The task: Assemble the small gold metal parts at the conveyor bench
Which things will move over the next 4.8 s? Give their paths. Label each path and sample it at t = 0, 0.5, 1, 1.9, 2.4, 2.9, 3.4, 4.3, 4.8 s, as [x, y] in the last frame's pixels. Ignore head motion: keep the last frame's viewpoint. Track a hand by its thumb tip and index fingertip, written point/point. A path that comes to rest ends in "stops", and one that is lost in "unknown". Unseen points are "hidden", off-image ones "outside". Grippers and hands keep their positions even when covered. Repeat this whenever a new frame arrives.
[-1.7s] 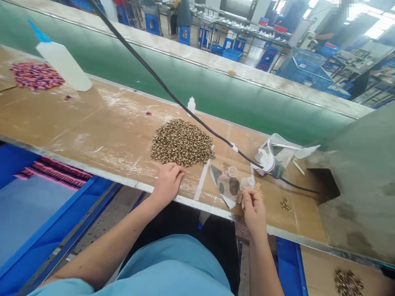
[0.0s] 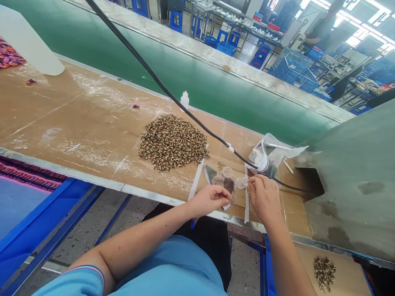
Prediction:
left hand: [233, 204]/[231, 201] [232, 203]/[231, 201] [233, 197]/[229, 195] [230, 197]/[225, 193] [230, 197]/[224, 193] [230, 198]/[224, 194] [231, 198]/[224, 194] [231, 200]/[224, 197] [231, 202]/[224, 199]
right hand: [250, 182]/[248, 183] [249, 182]/[247, 184] [251, 185]/[249, 187] [233, 196]/[231, 199] [232, 196]/[230, 200] [232, 198]/[228, 201] [234, 200]/[230, 197] [231, 203]/[229, 200] [231, 204]/[229, 203]

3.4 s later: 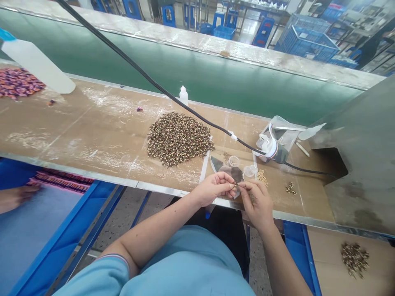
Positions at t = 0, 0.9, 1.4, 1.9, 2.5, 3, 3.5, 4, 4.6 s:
small gold and dark metal part: [236, 185] [235, 188] [236, 189] [279, 187] stops
left hand: [238, 186]/[232, 184] [238, 189]/[232, 187] [239, 191]/[232, 188] [239, 192]/[236, 187] [245, 194]/[237, 189] [244, 193]/[236, 188] [244, 193]/[237, 191] [243, 190]/[236, 191] [240, 189]/[236, 188]
right hand: [242, 188]/[238, 186] [240, 191]/[237, 189] [240, 193]/[238, 192] [284, 187]/[281, 191] [267, 186]/[264, 186] [252, 189]/[250, 189] [236, 190]/[235, 189] [240, 189]/[236, 189] [240, 189]/[236, 189]

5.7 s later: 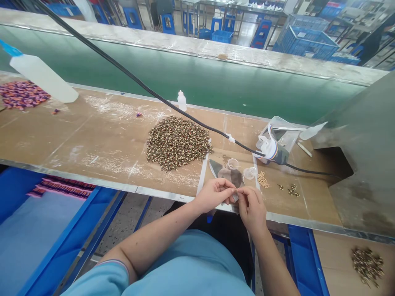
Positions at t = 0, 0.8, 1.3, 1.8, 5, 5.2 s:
right hand: [240, 193]/[236, 192] [238, 192]/[236, 191] [240, 191]/[237, 192] [239, 191]/[237, 191] [254, 184]/[253, 186] [259, 179]/[257, 182]

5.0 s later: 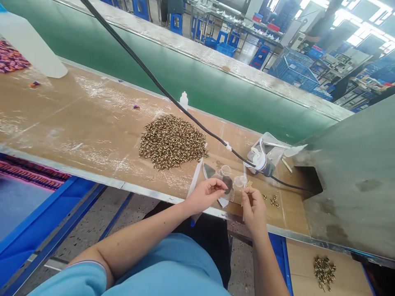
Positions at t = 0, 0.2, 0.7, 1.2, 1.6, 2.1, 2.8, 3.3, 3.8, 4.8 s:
small gold and dark metal part: [225, 191] [226, 196] stops
left hand: [227, 194]/[226, 191] [230, 199]/[225, 196] [231, 203]/[228, 199] stops
right hand: [243, 192]/[241, 194] [248, 188]/[246, 190] [250, 181]/[248, 184] [249, 181]/[248, 184] [252, 181]/[250, 184] [249, 180]/[249, 184] [249, 180]/[248, 184] [247, 182]/[246, 185] [249, 180]/[248, 183] [247, 178]/[247, 182]

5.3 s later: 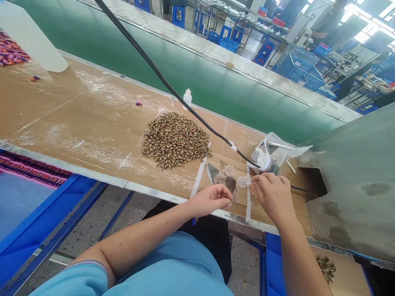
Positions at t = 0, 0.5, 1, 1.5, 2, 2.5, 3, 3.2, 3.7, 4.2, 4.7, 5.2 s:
small gold and dark metal part: [232, 199] [227, 191] [223, 185] stops
stained white cloth scrap: hidden [227, 200] [227, 200] [227, 200] [229, 191] [227, 193] [227, 193] [227, 193] [228, 192] [226, 199] stops
left hand: [236, 203]/[230, 199] [231, 192]/[226, 190] [225, 185]/[221, 184] [226, 186]/[222, 185] [228, 186]/[223, 185] [227, 187]/[224, 185] [226, 187]/[224, 186] [227, 187]/[223, 186] [224, 184]/[221, 183] [224, 185]/[223, 185] stops
right hand: [254, 180]/[253, 183] [246, 187]/[245, 190] [236, 194]/[233, 193] [236, 196]/[237, 202] [231, 196]/[226, 193] [231, 192]/[228, 194] [231, 195]/[228, 195] [233, 196]/[229, 195] [229, 196]/[227, 193] [235, 197]/[239, 194] [234, 194]/[231, 195] [236, 195]/[233, 196]

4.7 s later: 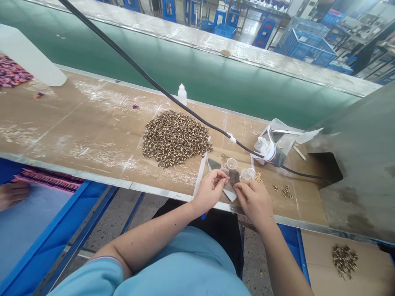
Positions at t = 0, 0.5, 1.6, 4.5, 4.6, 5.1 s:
right hand: [237, 187]/[235, 189] [240, 188]/[238, 189] [236, 195]/[227, 191] [295, 134]/[289, 135] [291, 161]/[285, 163] [274, 201]/[266, 196]

